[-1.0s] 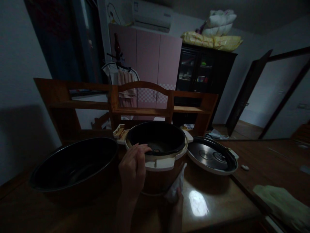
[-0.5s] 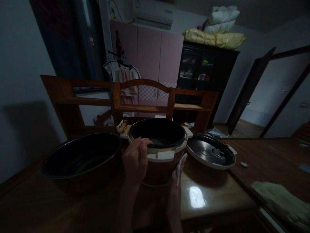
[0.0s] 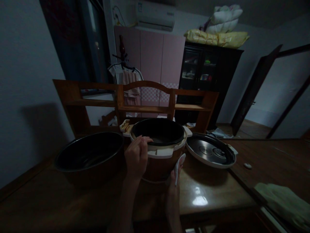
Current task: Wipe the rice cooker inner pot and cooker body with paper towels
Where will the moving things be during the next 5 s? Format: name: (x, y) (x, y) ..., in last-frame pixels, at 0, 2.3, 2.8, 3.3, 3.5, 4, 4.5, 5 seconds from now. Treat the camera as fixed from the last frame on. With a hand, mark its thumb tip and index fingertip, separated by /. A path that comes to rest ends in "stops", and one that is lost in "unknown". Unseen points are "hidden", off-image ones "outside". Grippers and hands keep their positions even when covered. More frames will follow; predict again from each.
white paper towel: (179, 167) (179, 163) (183, 155) (178, 166) (166, 173) (157, 170) (169, 175) (161, 175)
right hand: (174, 171)/(182, 161) (180, 164)/(184, 152) (186, 157)/(183, 146) (176, 171)/(182, 155) (163, 183)/(165, 164) (159, 183)/(151, 166) (177, 188)/(165, 175) (166, 188)/(156, 175)

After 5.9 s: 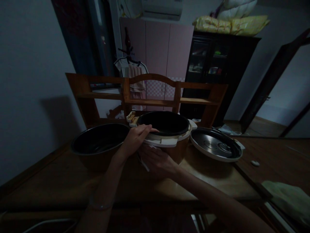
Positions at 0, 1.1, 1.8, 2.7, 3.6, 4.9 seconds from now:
white paper towel: (146, 158) (168, 157) (167, 169) (195, 139) (187, 159) hidden
right hand: (149, 163)/(137, 154) (177, 164)/(167, 159) (178, 177)/(168, 172) (197, 146)/(194, 133) (185, 167)/(180, 158) unknown

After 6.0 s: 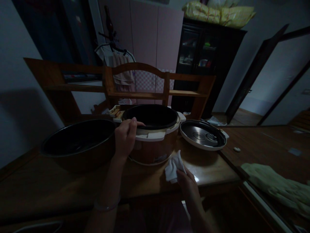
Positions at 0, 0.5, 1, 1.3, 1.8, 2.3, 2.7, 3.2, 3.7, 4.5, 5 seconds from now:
white paper towel: (174, 168) (180, 145) (176, 146) (176, 145) (176, 146) (174, 147) (175, 147) (180, 150) (187, 151) (176, 144) (177, 141)
right hand: (177, 169)/(173, 163) (182, 148)/(182, 136) (171, 152)/(177, 141) (170, 152)/(177, 142) (173, 152)/(178, 142) (169, 157)/(177, 144) (172, 158)/(177, 142) (182, 152)/(178, 151) (187, 151)/(185, 147) (174, 154)/(177, 139) (176, 148)/(177, 138)

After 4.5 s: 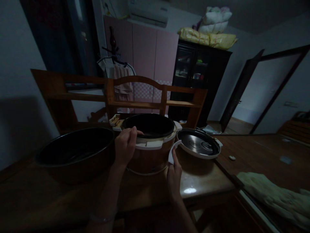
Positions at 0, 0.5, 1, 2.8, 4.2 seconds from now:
right hand: (172, 162)/(174, 147) (173, 157)/(174, 147) (173, 155)/(174, 145) unknown

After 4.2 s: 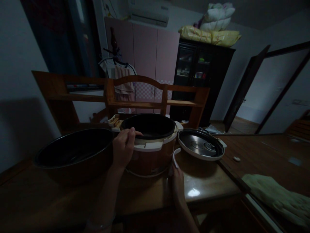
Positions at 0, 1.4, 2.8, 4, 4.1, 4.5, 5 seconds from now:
white paper towel: (175, 159) (174, 159) (179, 142) (178, 143) (177, 145) (164, 154) (152, 164)
right hand: (175, 165)/(171, 158) (173, 167)/(171, 157) (180, 143)/(176, 139) (177, 152)/(170, 147) (175, 155)/(169, 148) (160, 167)/(166, 152) (155, 178)/(151, 160)

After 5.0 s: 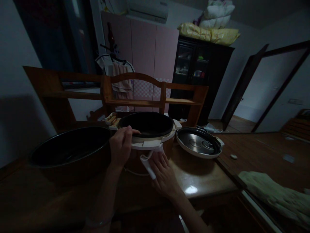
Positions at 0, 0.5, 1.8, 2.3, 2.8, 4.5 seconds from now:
white paper towel: (150, 162) (137, 166) (163, 169) (173, 163) (170, 168) (180, 167)
right hand: (153, 176)/(149, 158) (146, 179)/(138, 163) (170, 184)/(162, 167) (176, 165)/(171, 164) (173, 170)/(166, 168) (184, 172)/(179, 166)

